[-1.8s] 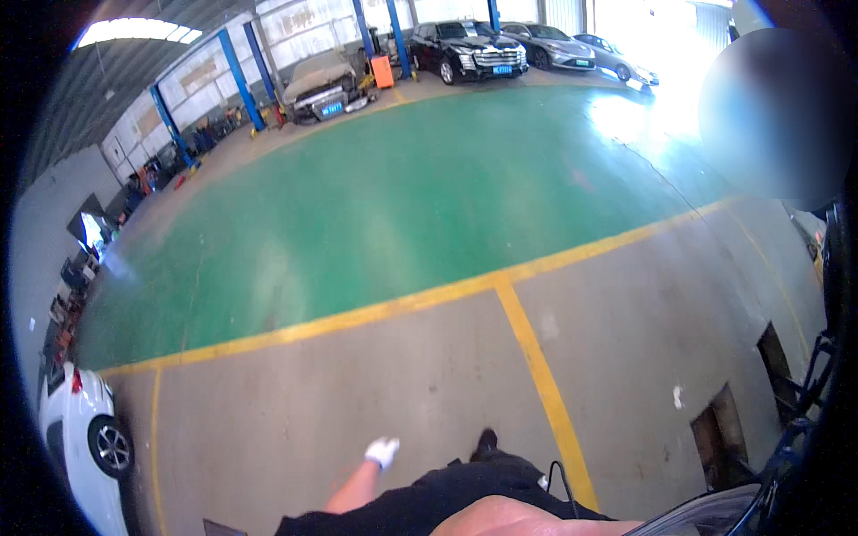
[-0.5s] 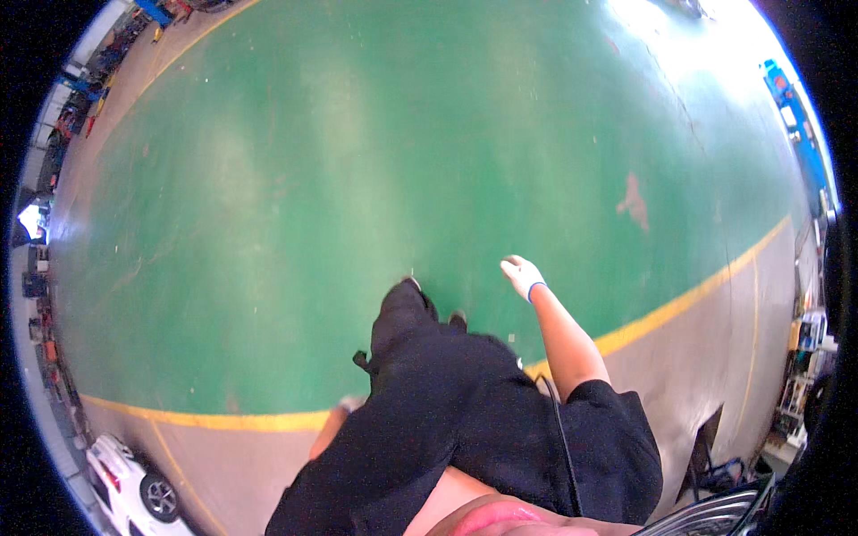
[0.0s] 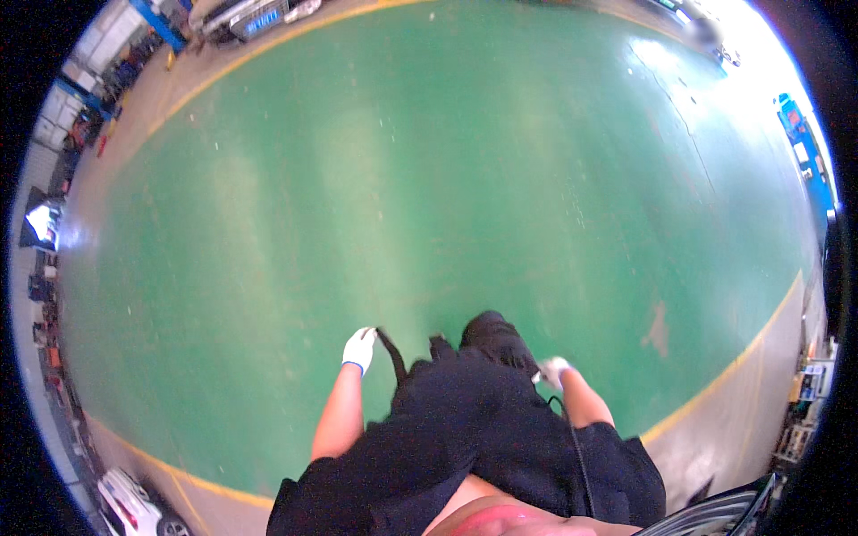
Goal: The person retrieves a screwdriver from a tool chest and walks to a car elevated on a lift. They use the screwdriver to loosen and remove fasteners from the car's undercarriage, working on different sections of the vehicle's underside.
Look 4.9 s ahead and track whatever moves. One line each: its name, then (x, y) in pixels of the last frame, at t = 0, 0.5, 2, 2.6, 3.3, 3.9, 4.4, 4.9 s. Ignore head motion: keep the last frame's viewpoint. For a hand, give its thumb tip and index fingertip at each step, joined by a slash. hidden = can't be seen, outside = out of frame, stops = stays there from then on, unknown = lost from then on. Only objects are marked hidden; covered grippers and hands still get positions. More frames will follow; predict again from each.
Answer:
left hand: (374, 335)/(371, 333) (367, 199)/(360, 213) outside outside outside outside stops
right hand: (541, 365)/(543, 366) (498, 138)/(502, 144) outside outside outside outside outside outside

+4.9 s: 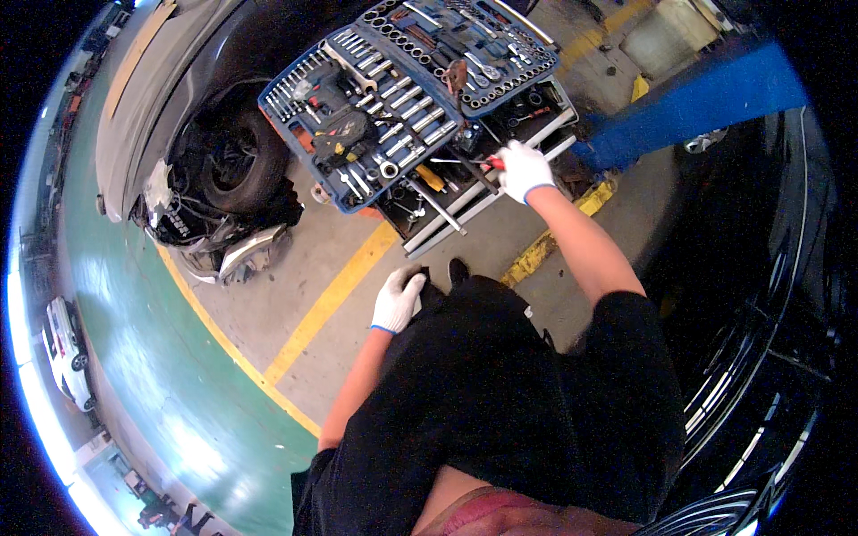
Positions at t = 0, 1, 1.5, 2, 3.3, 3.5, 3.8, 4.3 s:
red-handled screwdriver: (488, 162) (470, 233) (465, 215) (461, 218) (376, 250) (370, 242) (372, 244) (393, 310)
tool chest drawer of hand tools: (469, 167) (469, 167) (469, 167) (469, 167) (458, 157) (453, 152) stops
grey rag: hidden hidden hidden hidden (480, 177) (478, 174) (490, 166) (463, 164)
long steel bar tool: (434, 206) (442, 193) (431, 189) (430, 193) hidden hidden hidden hidden
left hand: (422, 279)/(420, 270) (469, 240)/(463, 219) (474, 218)/(461, 203) (469, 224)/(455, 206) (382, 238)/(377, 228) (373, 229)/(368, 223) (373, 231)/(370, 225) (393, 296)/(393, 285)
right hand: (507, 172)/(508, 163) (471, 180)/(470, 163) (496, 147)/(492, 141) (468, 217)/(463, 224) (485, 151)/(473, 154) (474, 154)/(470, 152) (504, 153)/(496, 140) (470, 192)/(473, 191)

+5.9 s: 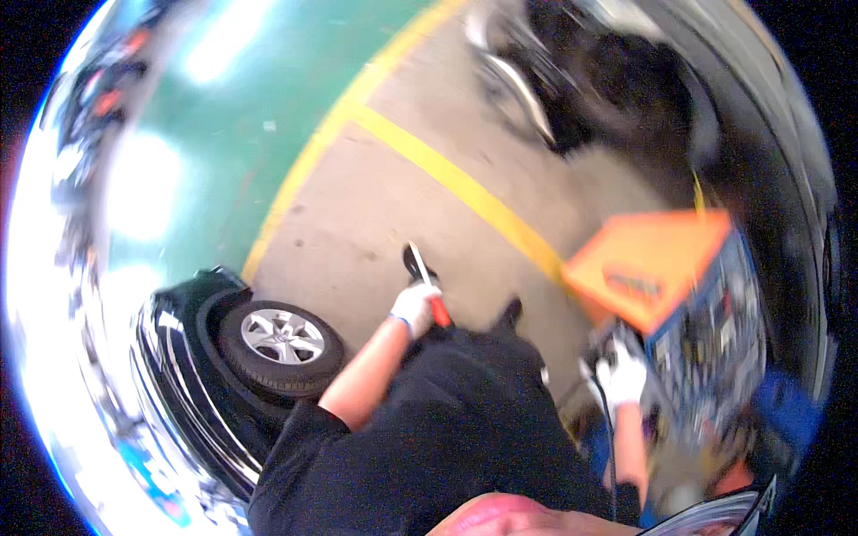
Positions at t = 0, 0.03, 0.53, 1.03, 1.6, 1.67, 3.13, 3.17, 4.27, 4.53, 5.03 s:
red-handled screwdriver: (430, 288) (430, 289) (278, 206) (232, 235) (193, 173) (184, 168) (119, 124) (120, 122) (112, 117) stops
dark green-handled screwdriver: (603, 354) (601, 353) (377, 135) (243, 79) (188, 64) (190, 63) hidden hidden hidden (119, 83) (120, 84)
left hand: (438, 289)/(440, 287) (437, 286)/(438, 282) (280, 206)/(288, 208) (238, 230)/(242, 238) (196, 169)/(201, 176) (185, 164)/(190, 171) (121, 121)/(122, 121) (121, 121)/(123, 121) (112, 115)/(114, 115) stops
right hand: (603, 356)/(615, 335) (603, 353)/(612, 331) (376, 134)/(384, 134) (299, 92)/(309, 92) (181, 63)/(189, 60) (183, 68)/(192, 65) (152, 79)/(157, 76) (150, 78)/(155, 76) (134, 80)/(136, 80) (118, 84)/(120, 83) (120, 87)/(122, 86)

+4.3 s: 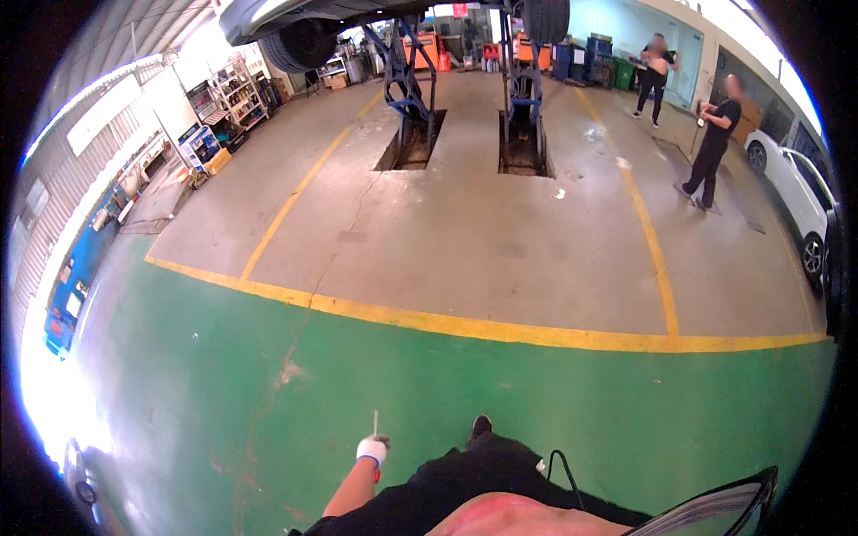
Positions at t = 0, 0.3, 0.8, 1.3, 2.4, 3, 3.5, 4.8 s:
red-handled screwdriver: (375, 440) (378, 421) (380, 248) (391, 190) (432, 87) (459, 50) hidden (486, 4)
dark green-handled screwdriver: hidden (522, 284) (498, 205) (483, 164) (482, 91) (474, 47) (484, 19) (491, 6)
left hand: (381, 445)/(387, 442) (389, 426)/(391, 429) (385, 252)/(385, 254) (399, 190)/(397, 195) (437, 86)/(436, 90) (462, 49)/(463, 51) (482, 16)/(483, 16) (489, 2)/(489, 2)
right hand: (551, 496)/(553, 493) (517, 291)/(524, 291) (494, 234)/(499, 240) (478, 162)/(482, 167) (480, 89)/(482, 93) (474, 46)/(475, 49) (486, 22)/(485, 22) (491, 10)/(491, 9)

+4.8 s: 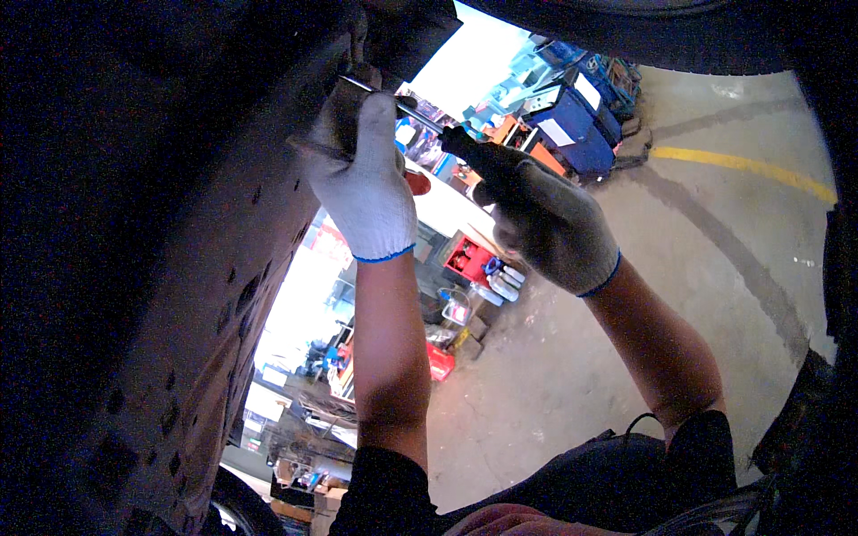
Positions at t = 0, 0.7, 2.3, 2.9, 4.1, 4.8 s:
red-handled screwdriver: (382, 172) (396, 159) (419, 160) (341, 126) hidden hidden
dark green-handled screwdriver: (449, 137) (444, 133) (449, 130) (452, 117) (397, 103) (416, 98)
left hand: (382, 101)/(378, 103) (397, 102)/(409, 113) (413, 99)/(420, 85) (353, 82)/(364, 61) (329, 104)/(296, 71) (264, 41)/(242, 70)
right hand: (523, 175)/(482, 159) (512, 181)/(495, 147) (520, 178)/(502, 144) (379, 45)/(352, 9) (474, 90)/(444, 111) (494, 113)/(460, 124)

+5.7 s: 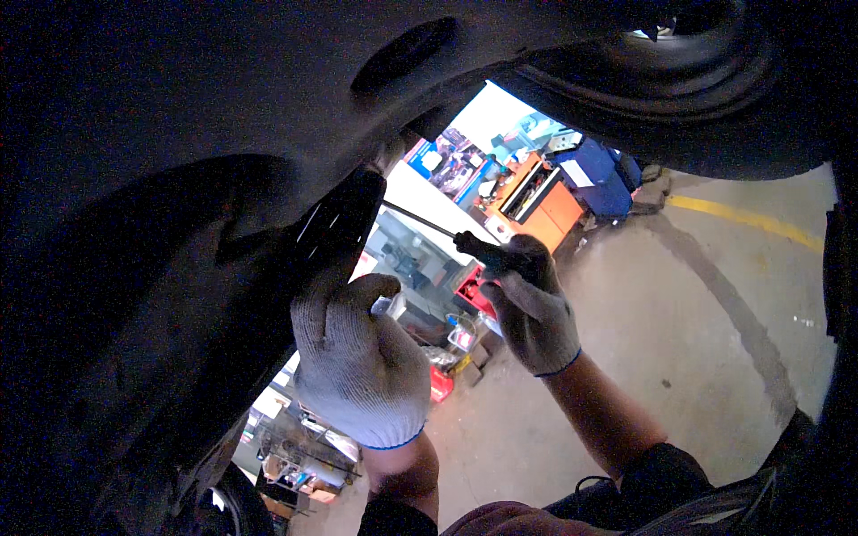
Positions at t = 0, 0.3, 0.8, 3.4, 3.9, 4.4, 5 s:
dark green-handled screwdriver: (463, 241) (464, 238) (461, 240) (448, 225) (442, 223) (442, 225) (433, 236)
left hand: (356, 294)/(381, 290) (356, 290)/(380, 292) (358, 289)/(383, 288) (391, 203)/(399, 223) (397, 196)/(401, 210) (394, 201)/(397, 217) (396, 206)/(403, 225)
right hand: (517, 267)/(501, 247) (528, 261)/(504, 251) (524, 248)/(501, 233) (483, 245)/(478, 236) (475, 242)/(467, 234) (483, 235)/(468, 245) (457, 264)/(456, 247)

